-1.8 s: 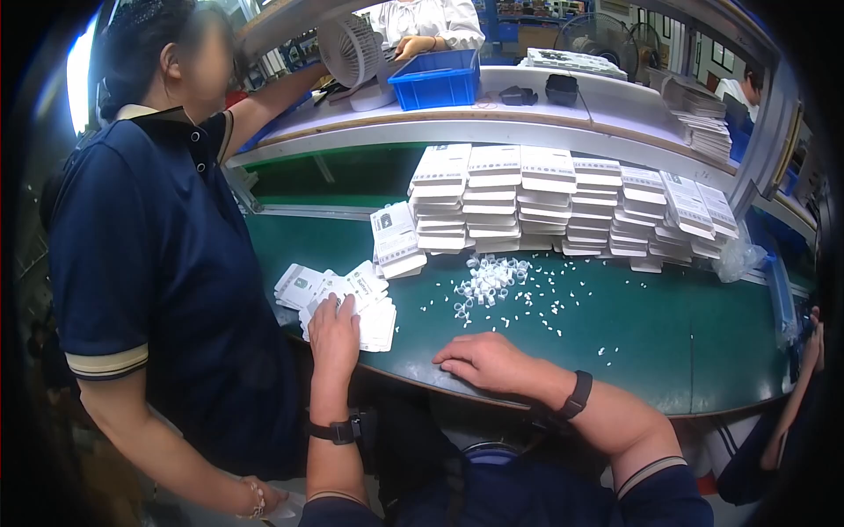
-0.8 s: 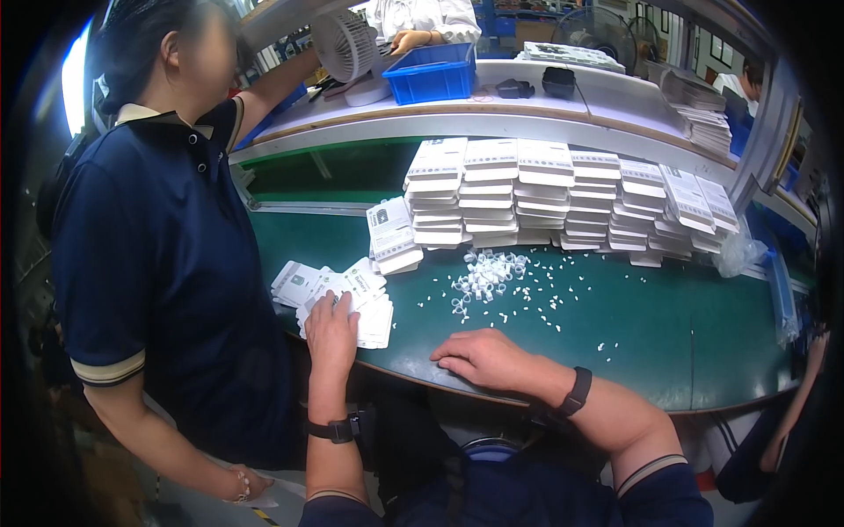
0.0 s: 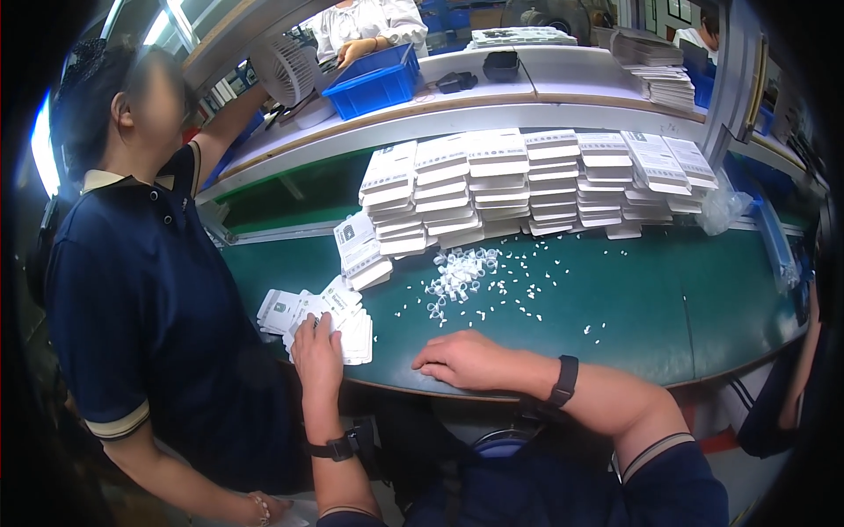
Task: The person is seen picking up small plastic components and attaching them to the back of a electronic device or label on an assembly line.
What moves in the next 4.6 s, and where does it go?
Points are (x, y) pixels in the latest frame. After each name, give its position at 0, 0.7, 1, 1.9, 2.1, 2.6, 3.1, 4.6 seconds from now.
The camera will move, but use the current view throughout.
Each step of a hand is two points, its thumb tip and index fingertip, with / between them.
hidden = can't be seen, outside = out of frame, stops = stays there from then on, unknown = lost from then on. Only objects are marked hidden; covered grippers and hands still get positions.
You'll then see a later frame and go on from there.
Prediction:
white battery packaging box: (335, 302) (335, 302) (335, 302) (335, 302) (343, 301) (324, 298) (315, 294) hidden
left hand: (336, 336)/(325, 316) (335, 337)/(323, 315) (336, 336)/(322, 313) (342, 332)/(327, 305) (341, 331)/(338, 305) (311, 325)/(318, 302) (295, 333)/(298, 302) unknown

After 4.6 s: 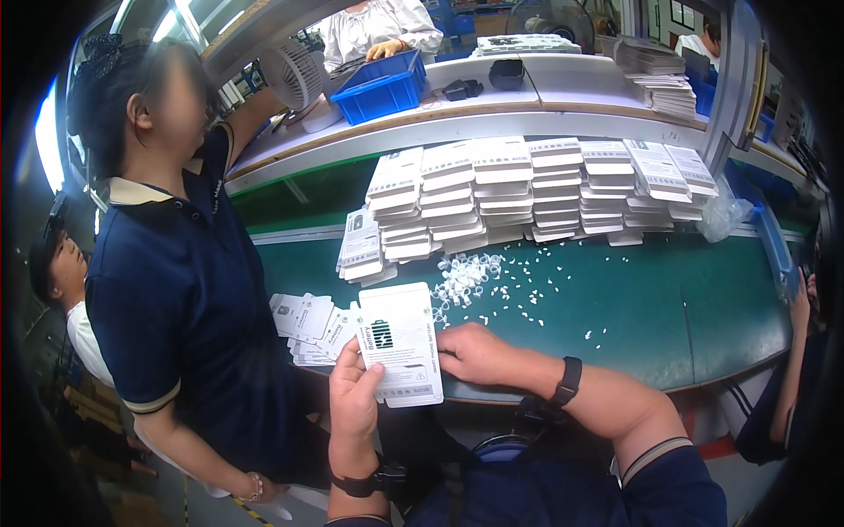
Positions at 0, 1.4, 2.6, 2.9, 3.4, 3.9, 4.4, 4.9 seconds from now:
white battery packaging box: hidden (427, 348) (458, 402) (449, 399) (448, 397) (449, 397) (440, 393) (437, 391)
right hand: (434, 356)/(427, 353) (449, 290)/(435, 295) (437, 353)/(436, 349) (464, 297)/(459, 292) (473, 301)/(471, 294) (468, 303)/(465, 301) (460, 320)/(460, 313) (462, 325)/(466, 316)

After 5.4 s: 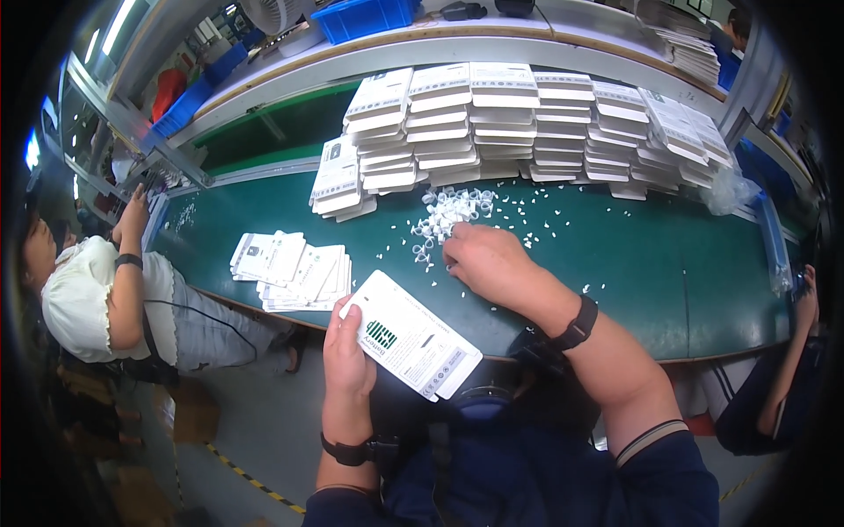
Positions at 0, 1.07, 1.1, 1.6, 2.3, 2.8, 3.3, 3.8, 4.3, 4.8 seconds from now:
white battery packaging box: (410, 336) (448, 320) (448, 320) (457, 347) (439, 341) (426, 308) (391, 304) (407, 325) (395, 315) (422, 312)
small white plastic hook: (447, 265) (415, 250) (415, 250) hidden hidden hidden hidden hidden hidden hidden
left hand: (352, 305)/(363, 290) (410, 307)/(400, 279) (410, 308)/(401, 279) (417, 306)/(415, 292) (391, 302)/(401, 298) (363, 317)/(432, 275) (334, 313)/(401, 268) (380, 333)/(423, 289) (372, 331)/(405, 281) (388, 311)/(402, 289)
right hand: (451, 271)/(453, 257) (421, 279)/(427, 274) (422, 279)/(428, 275) (425, 296)/(433, 290) (408, 298)/(410, 296) (422, 248)/(419, 249) (411, 290)/(395, 243) (407, 285)/(422, 265) (411, 265)/(422, 274) (412, 264)/(429, 275)

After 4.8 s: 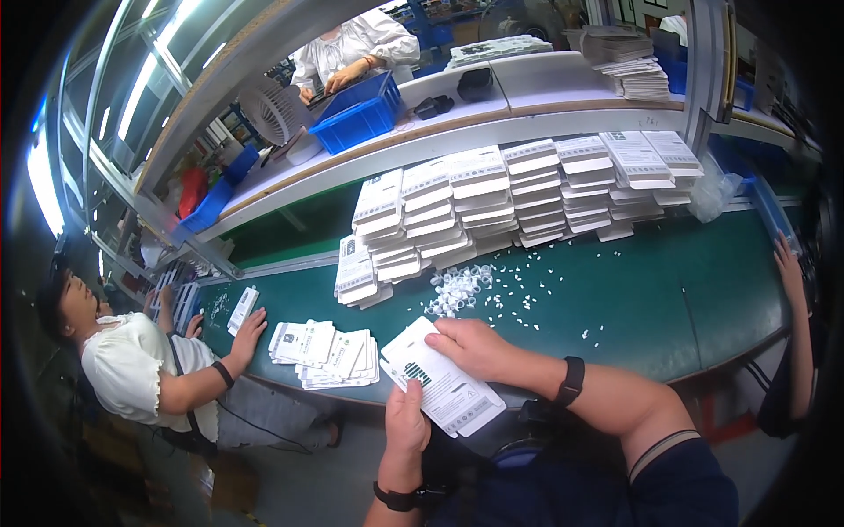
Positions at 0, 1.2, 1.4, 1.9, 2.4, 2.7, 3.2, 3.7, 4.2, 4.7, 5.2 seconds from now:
white battery packaging box: (440, 378) (425, 368) (425, 364) (427, 377) (427, 390) (433, 409) (445, 419) (432, 370) (425, 363) (418, 372) (416, 369)
left hand: (411, 381)/(422, 360) (415, 389)/(431, 361) (416, 381)/(414, 357) (397, 379)/(371, 352) (381, 371)/(368, 361) (376, 375)/(359, 354) (411, 387)/(386, 351) (452, 390)/(410, 344) (435, 394)/(418, 348) (425, 396)/(412, 349) (429, 389)/(408, 342)
right hand: (426, 339)/(444, 346) (428, 336)/(430, 342) (428, 334)/(434, 336) (423, 349)/(416, 320) (419, 357)/(415, 337) (416, 370)/(417, 349) (423, 377)/(425, 365) (431, 338)/(426, 322) (436, 333)/(430, 325) (439, 355)/(416, 338) (431, 352)/(407, 340)

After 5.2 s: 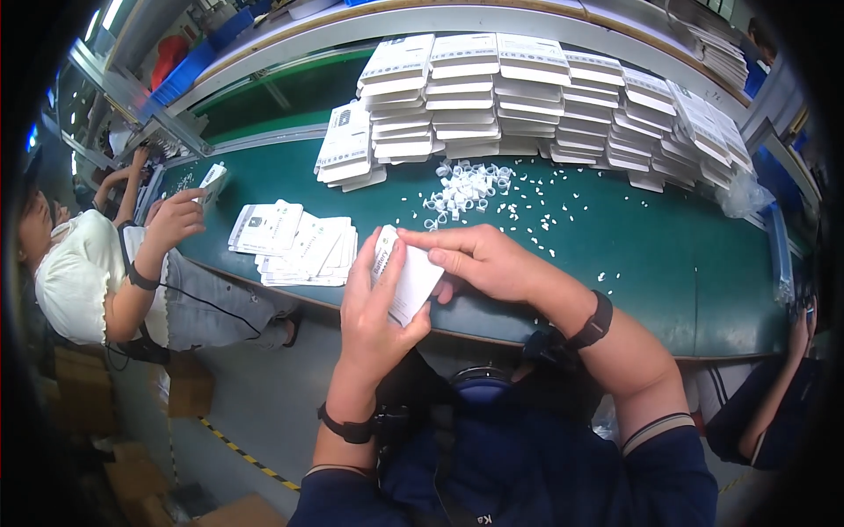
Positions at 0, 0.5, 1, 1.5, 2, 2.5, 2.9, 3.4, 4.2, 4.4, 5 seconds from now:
white battery packaging box: (407, 275) (323, 159) (343, 135) stops
white battery packaging box: (314, 246) (314, 246) (314, 246) (314, 246) (292, 250) (294, 249) (372, 263) (418, 275) (418, 269) (419, 268) (410, 267)
left hand: (417, 302)/(404, 239) (344, 174)/(307, 142) (322, 97)/(305, 92) (318, 286)/(323, 241) (309, 287)/(318, 254) (289, 255)/(285, 239) (327, 287)/(329, 275) (406, 260)/(429, 253) (386, 193)/(391, 189) (373, 137)/(376, 134) (211, 61)/(216, 59)
right hand: (430, 257)/(400, 237) (441, 223)/(425, 212) (425, 261)/(416, 253) (425, 276)/(418, 266) (429, 275)/(420, 266) (427, 281)/(417, 269) (423, 277)/(405, 211) (425, 272)/(406, 259) (427, 277)/(425, 263) (426, 275)/(425, 263) (408, 279)/(408, 265)

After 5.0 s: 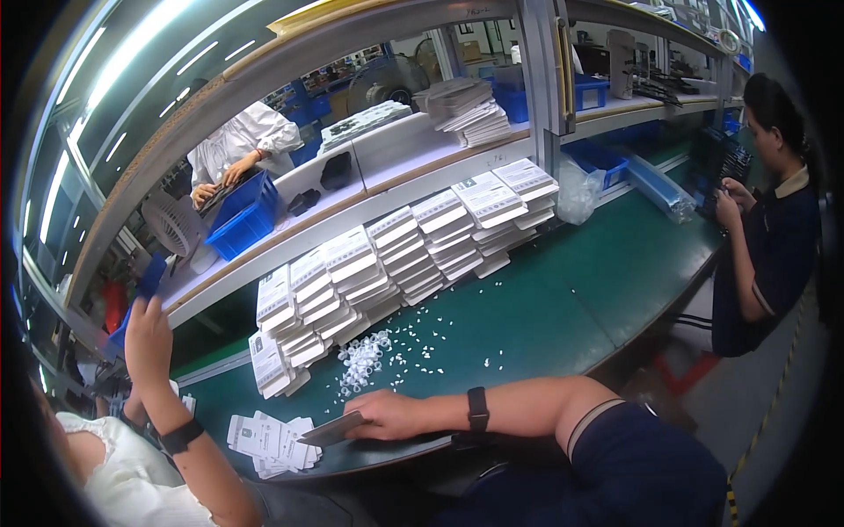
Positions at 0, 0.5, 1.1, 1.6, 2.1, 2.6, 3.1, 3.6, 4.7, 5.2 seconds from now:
white battery packaging box: (332, 430) (333, 428) (331, 425) (330, 424) (331, 423) (333, 414) (334, 415) (368, 423) (395, 441) (396, 442)
left hand: (158, 324)/(160, 321) (160, 379)/(160, 375) (152, 393)/(151, 387) (151, 419)/(149, 412) (146, 422)/(142, 415) (187, 451)/(177, 439) (294, 445)/(276, 420) (324, 423)/(326, 409) (349, 427)/(357, 420) (354, 429)/(361, 423)
right hand: (350, 437)/(347, 428) (353, 438)/(349, 429) (352, 437)/(350, 426) (350, 435)/(352, 425) (351, 433)/(346, 423) (351, 427)/(350, 419) (348, 421)/(345, 418) (352, 399)/(336, 382) (374, 352)/(371, 347) (385, 350)/(384, 341)

